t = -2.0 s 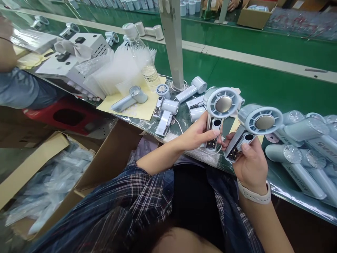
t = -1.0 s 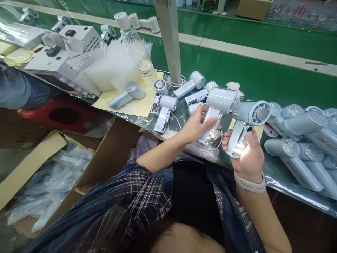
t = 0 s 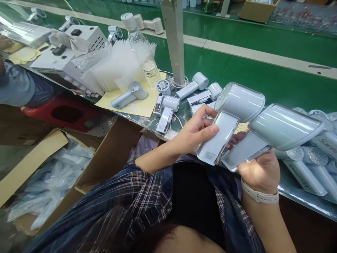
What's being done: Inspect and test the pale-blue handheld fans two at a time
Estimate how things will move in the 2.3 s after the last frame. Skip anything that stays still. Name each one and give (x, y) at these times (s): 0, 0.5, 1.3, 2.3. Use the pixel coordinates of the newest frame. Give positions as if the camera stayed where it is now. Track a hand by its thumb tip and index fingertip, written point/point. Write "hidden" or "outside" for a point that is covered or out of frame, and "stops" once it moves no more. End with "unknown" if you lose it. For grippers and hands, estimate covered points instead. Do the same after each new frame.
pale-blue handheld fan: (227, 119) (227, 120) (224, 111) (242, 126)
left hand: (224, 127)/(215, 120) (220, 126)/(215, 119) (221, 120)/(227, 116) (241, 142)/(232, 127)
right hand: (264, 149)/(243, 135) (264, 139)/(241, 131) (278, 137)/(256, 140) (274, 140)/(267, 133)

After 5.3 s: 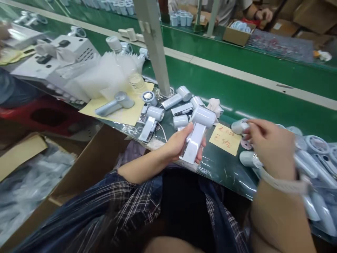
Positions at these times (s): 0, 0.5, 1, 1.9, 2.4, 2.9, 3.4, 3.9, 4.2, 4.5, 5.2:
pale-blue handheld fan: (198, 130) (191, 130) (192, 139) (192, 139) (192, 134) (186, 136) (182, 139) (172, 139) (182, 141) (166, 142) (181, 139)
white wiping cloth: (215, 108) (210, 131) (211, 133) (233, 122) hidden hidden hidden (202, 129) stops
left hand: (195, 120)/(205, 144) (187, 120)/(195, 146) (194, 133)/(203, 147) (189, 134)/(195, 166) (193, 142)/(198, 141) (123, 119)/(127, 121) (150, 112)/(152, 116) (123, 123)/(127, 126) (120, 121)/(121, 124) (140, 125)/(143, 129) (108, 94)/(102, 90)
right hand: (251, 124)/(248, 121) (213, 127)/(218, 124) (206, 129)/(204, 116) (228, 118)/(231, 116) (184, 144)/(184, 141) (178, 144)/(182, 143) (174, 144)/(178, 144) (168, 142)/(168, 145) (178, 144)/(176, 146) (161, 148)/(163, 148) (174, 146)/(179, 145)

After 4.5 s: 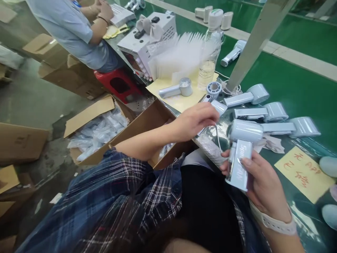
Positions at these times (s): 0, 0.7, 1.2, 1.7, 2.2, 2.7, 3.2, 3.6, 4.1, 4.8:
pale-blue handheld fan: (242, 150) (250, 150) (266, 156) (304, 184) (263, 180) (276, 174) (271, 178) (269, 145) (252, 154) (154, 149)
bubble wrap bag: hidden hidden (212, 80) (244, 126) (253, 122) (328, 80) (252, 103) (240, 104) (238, 109) (156, 143)
left hand: (211, 118)/(212, 123) (176, 77)/(172, 72) (221, 97)/(207, 99) (267, 157)/(265, 159) (274, 168)/(308, 184) (270, 157)/(305, 166) (249, 124)/(269, 121) (255, 129)/(267, 120) (264, 143)/(294, 148) (146, 114)/(145, 86)
right hand: (239, 156)/(231, 153) (244, 157)/(237, 154) (259, 162)/(262, 157) (291, 195)/(300, 177) (260, 180)/(259, 164) (294, 174)/(262, 175) (281, 198)/(275, 181) (267, 165)/(266, 151) (248, 156)/(251, 148) (181, 168)/(167, 146)

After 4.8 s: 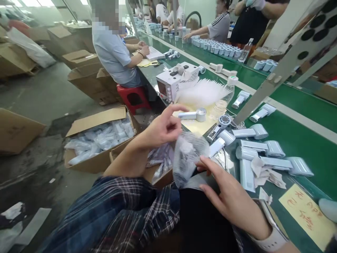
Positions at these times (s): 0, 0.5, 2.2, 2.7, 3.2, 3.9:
pale-blue handheld fan: (263, 112) (263, 112) (263, 106) (320, 98) (273, 148) (260, 148)
pale-blue handheld fan: (241, 99) (241, 99) (261, 99) (273, 114) (304, 152) (287, 150)
white charging cable: hidden hidden (253, 193) (259, 191) (249, 196) (241, 188)
left hand: (183, 131)/(188, 112) (213, 110)/(216, 93) (279, 114)/(267, 106) (320, 108)/(308, 107) (267, 131)/(284, 163) (255, 132)/(268, 159)
right hand: (207, 181)/(200, 160) (236, 173)/(231, 168) (280, 190)/(277, 197) (294, 197)/(278, 191) (266, 191)/(258, 197) (259, 191)/(251, 195)

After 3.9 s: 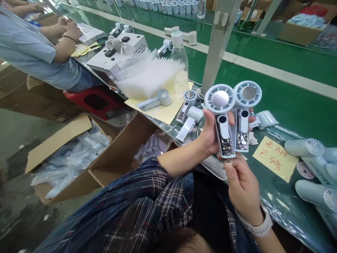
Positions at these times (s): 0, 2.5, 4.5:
pale-blue handheld fan: (222, 117) (226, 124) (228, 124)
pale-blue handheld fan: (245, 111) (252, 125) (247, 146)
white charging cable: (213, 163) hidden (207, 175)
left hand: (207, 102)/(230, 126) (218, 113)/(239, 134) (222, 116)/(238, 137)

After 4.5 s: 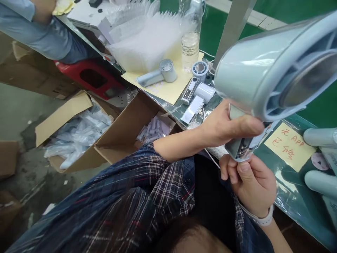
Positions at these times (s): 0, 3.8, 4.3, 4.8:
white charging cable: (215, 162) (208, 163) stops
right hand: (240, 159)/(230, 167) (229, 162)/(220, 165) (229, 161)/(223, 164) (235, 161)/(226, 166)

